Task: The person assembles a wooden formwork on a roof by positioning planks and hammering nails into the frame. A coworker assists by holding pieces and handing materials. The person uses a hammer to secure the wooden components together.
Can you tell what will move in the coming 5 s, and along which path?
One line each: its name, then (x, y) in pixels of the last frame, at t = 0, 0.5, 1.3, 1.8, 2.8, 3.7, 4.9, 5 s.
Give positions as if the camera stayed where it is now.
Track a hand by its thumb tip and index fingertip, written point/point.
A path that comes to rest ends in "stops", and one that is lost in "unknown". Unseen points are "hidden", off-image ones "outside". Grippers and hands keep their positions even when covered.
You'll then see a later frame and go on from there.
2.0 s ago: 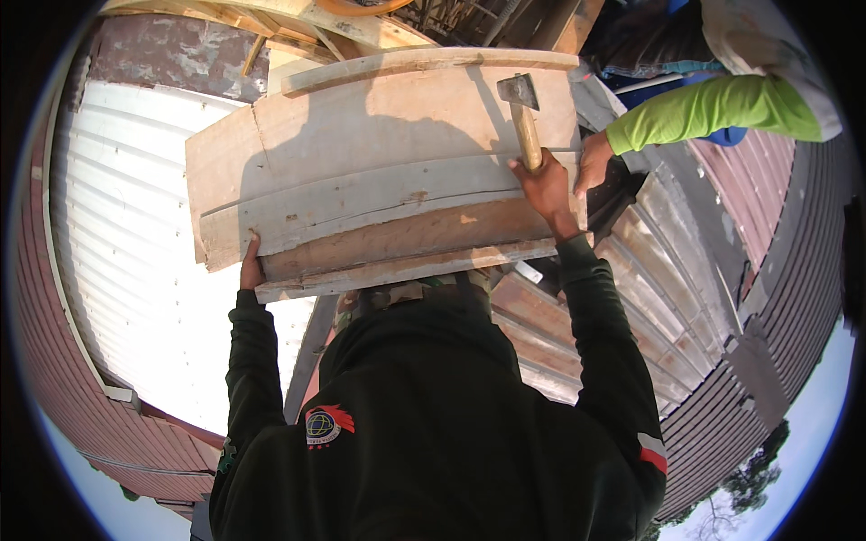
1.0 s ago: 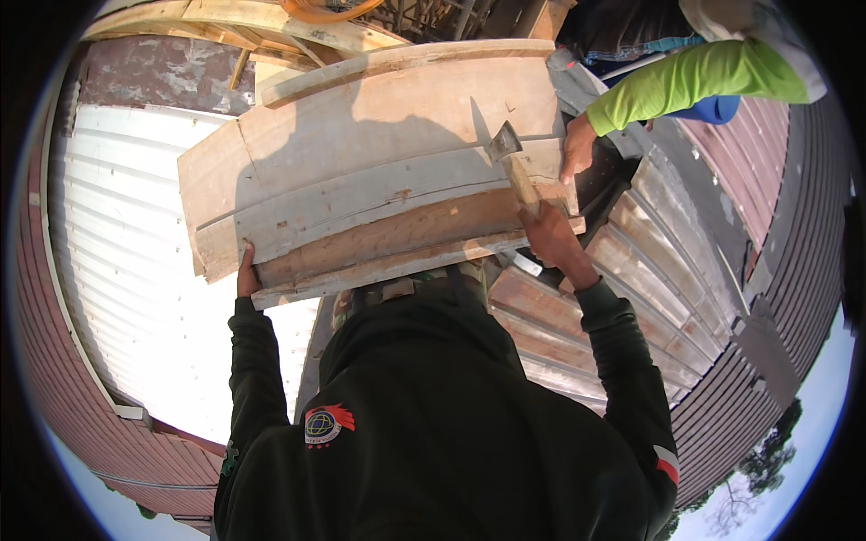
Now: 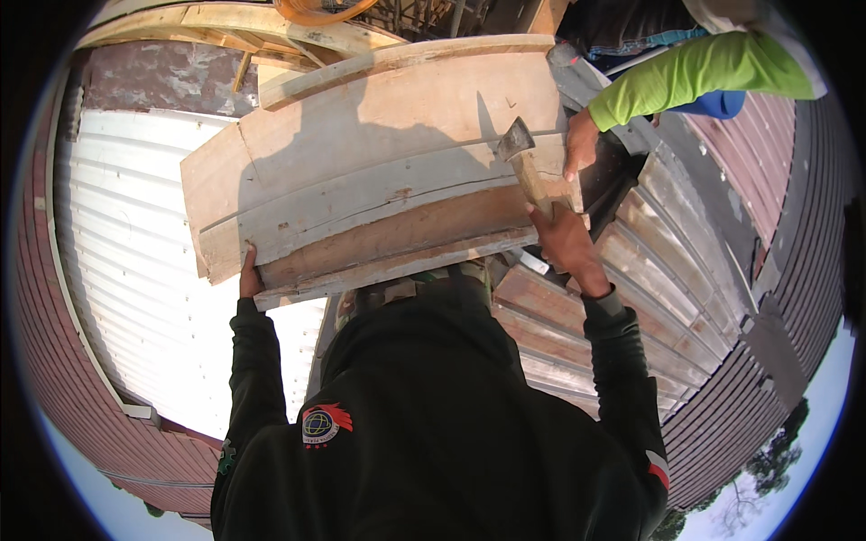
wooden-handled hatchet hammer: (526, 165) (514, 171) (413, 164) (327, 28) outside stops
plywood formwork panel with battens: (386, 168) (385, 165) (367, 176) (367, 168) (366, 167) (233, 216) hidden hidden
left hand: (250, 247)/(265, 242) (252, 243)/(264, 239) (259, 240)/(271, 236) (264, 238)/(276, 233) (260, 249)/(269, 239) (257, 328)/(255, 279) unknown
right hand: (535, 204)/(548, 210) (518, 213)/(540, 215) (446, 198)/(471, 189) (351, 68)/(375, 63) (363, 264)/(354, 219) (426, 320)/(451, 297) (669, 302)/(739, 275) (708, 247)/(772, 245)

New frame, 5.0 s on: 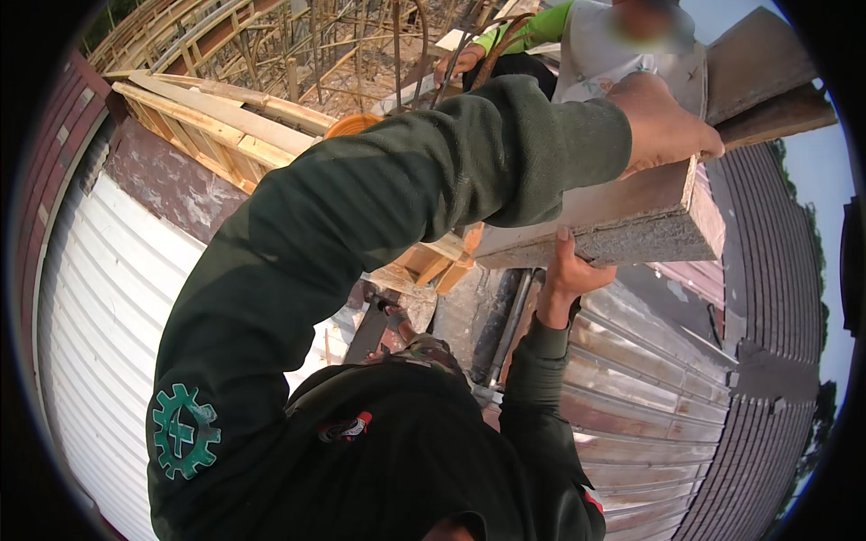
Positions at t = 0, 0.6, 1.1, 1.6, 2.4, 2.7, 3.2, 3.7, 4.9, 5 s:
plywood formwork panel with battens: (677, 169) (630, 154) (573, 127) (530, 133) (487, 155) (478, 163) (471, 169) (479, 168) (466, 171) (463, 173)
left hand: (710, 153)/(671, 140) (393, 221)/(392, 221) (359, 282)/(356, 282) (380, 272)/(376, 267) (472, 227)/(456, 215) (463, 228)/(453, 227) (439, 250)/(424, 247) (386, 287)/(373, 280) (377, 295)/(368, 288) (376, 292)/(367, 286)
right hand: (562, 228)/(601, 220) (539, 211)/(575, 206) (503, 190)/(536, 178) (469, 205)/(492, 194) (449, 239)/(460, 231) (449, 248)/(467, 234) (456, 237)/(462, 222) (462, 233)/(464, 222) (445, 227)/(453, 225) (443, 231)/(451, 228)

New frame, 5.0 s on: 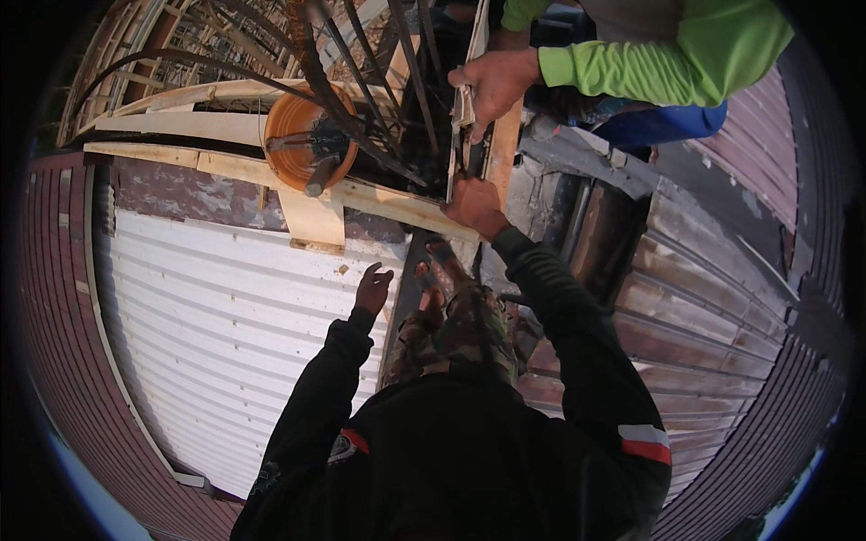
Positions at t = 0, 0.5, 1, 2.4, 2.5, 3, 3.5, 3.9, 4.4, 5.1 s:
plywood formwork panel with battens: (464, 111) (470, 113) (472, 108) (465, 97) (467, 97) (479, 91) (472, 98) (475, 90) (459, 109) (474, 123)
left hand: (391, 275)/(382, 264) (387, 282)/(379, 273) (395, 280)/(386, 271) (364, 200)/(372, 215) (365, 202)/(369, 215) (479, 167)/(458, 147) (476, 166)/(470, 157) (481, 163)/(469, 162) (430, 155)/(446, 158) (451, 148)/(464, 153)
right hand: (449, 204)/(461, 191) (449, 206)/(471, 177) (453, 185)/(467, 185) (446, 186)/(453, 189) (441, 186)/(448, 187) (439, 189)/(445, 186) (435, 188)/(449, 178) (441, 184)/(455, 176) (488, 175)/(505, 169) (499, 179)/(521, 173)

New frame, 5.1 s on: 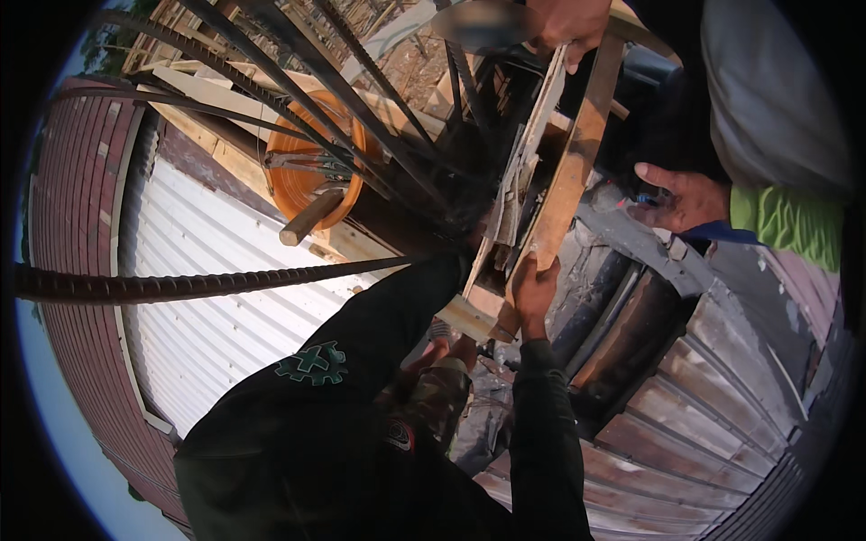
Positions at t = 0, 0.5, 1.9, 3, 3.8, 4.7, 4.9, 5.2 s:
wooden-handled hatchet hammer: (319, 207) (319, 207) (538, 338) (469, 333) (517, 330) (529, 342) (531, 351) (494, 367)
left hand: (488, 200)/(503, 208) (362, 277)/(368, 268) (426, 316)/(418, 281) (353, 231)/(335, 248) (362, 227)/(342, 249) (372, 235)/(347, 246) (369, 231)/(351, 247) (371, 228)/(350, 243)
right hand: (534, 256)/(563, 253) (527, 304)/(531, 298) (509, 377)/(534, 359) (495, 356)/(510, 335) (523, 366)/(531, 356) (518, 385)/(525, 375) (519, 387)/(526, 378) (513, 400)/(522, 384)

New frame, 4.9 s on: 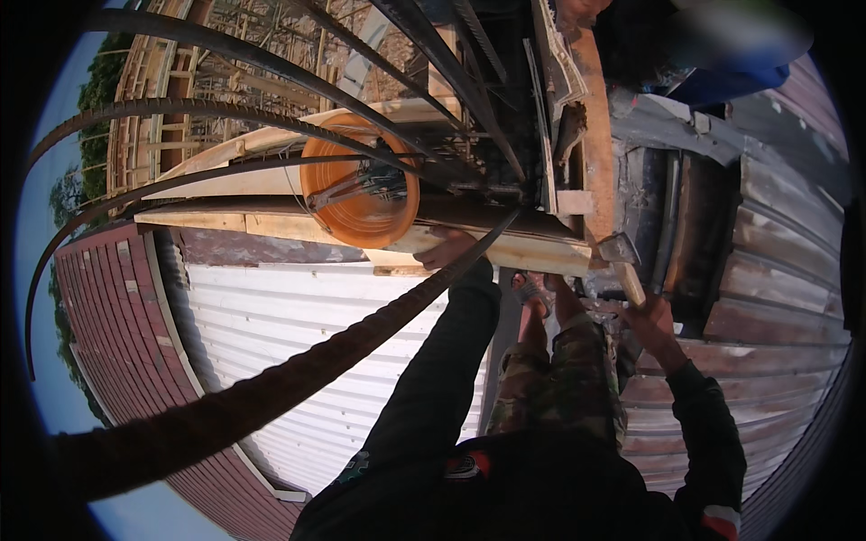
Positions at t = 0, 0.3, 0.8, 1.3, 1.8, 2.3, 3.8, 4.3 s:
wooden-handled hatchet hammer: (625, 270) (601, 300) (573, 279) (590, 311) (541, 325) (467, 332) (564, 335) (644, 274)
left hand: (426, 233)/(416, 256) (427, 230)/(415, 253) (423, 229)/(410, 257) (450, 263)/(428, 275) (538, 330)/(526, 314) (479, 333)/(473, 325) (586, 285)/(579, 275) (538, 240)/(523, 214)
right hand: (629, 308)/(631, 297) (630, 322)/(631, 304) (619, 287)/(616, 262) (622, 326)/(623, 307) (548, 360)/(554, 343) (575, 289)/(576, 284) (563, 374)/(562, 363) (631, 320)/(636, 309)

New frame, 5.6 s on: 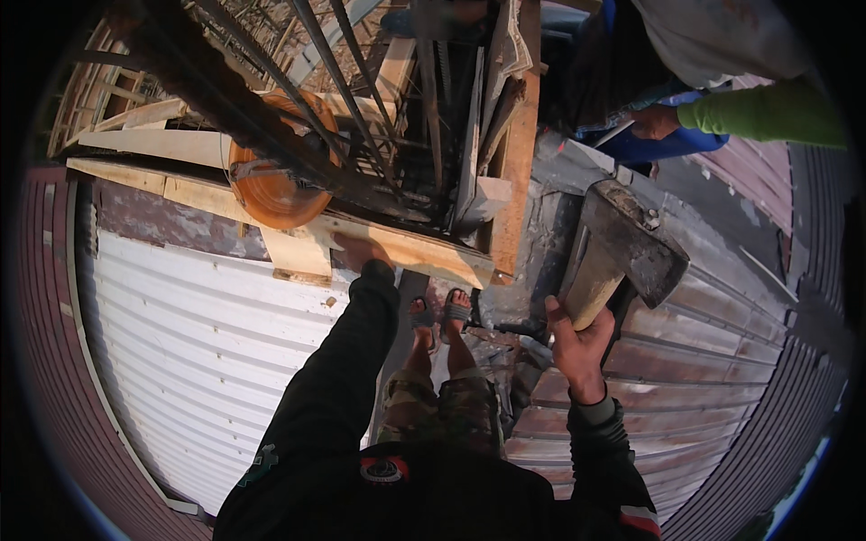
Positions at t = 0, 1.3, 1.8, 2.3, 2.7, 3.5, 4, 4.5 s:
wooden-handled hatchet hammer: (609, 268) (572, 260) (548, 267) (523, 285) (505, 313) (518, 326) (524, 332) (524, 333)
plywood formwork panel with battens: (497, 108) (497, 108) (497, 108) (497, 108) (497, 108) (474, 138) (476, 144) (455, 145)
left hand: (333, 231)/(339, 246) (328, 247)/(326, 235) (334, 244)/(330, 235) (359, 233)/(342, 239) (332, 232)/(333, 244) (491, 250)/(469, 224) (495, 245)/(472, 225) (307, 193)/(302, 187)
right hand: (553, 303)/(558, 306) (544, 294)/(548, 283) (528, 319)/(533, 312) (514, 336)/(521, 331) (499, 364)/(505, 360) (506, 372)/(511, 376) (512, 380)/(517, 382) (515, 378)/(521, 378)

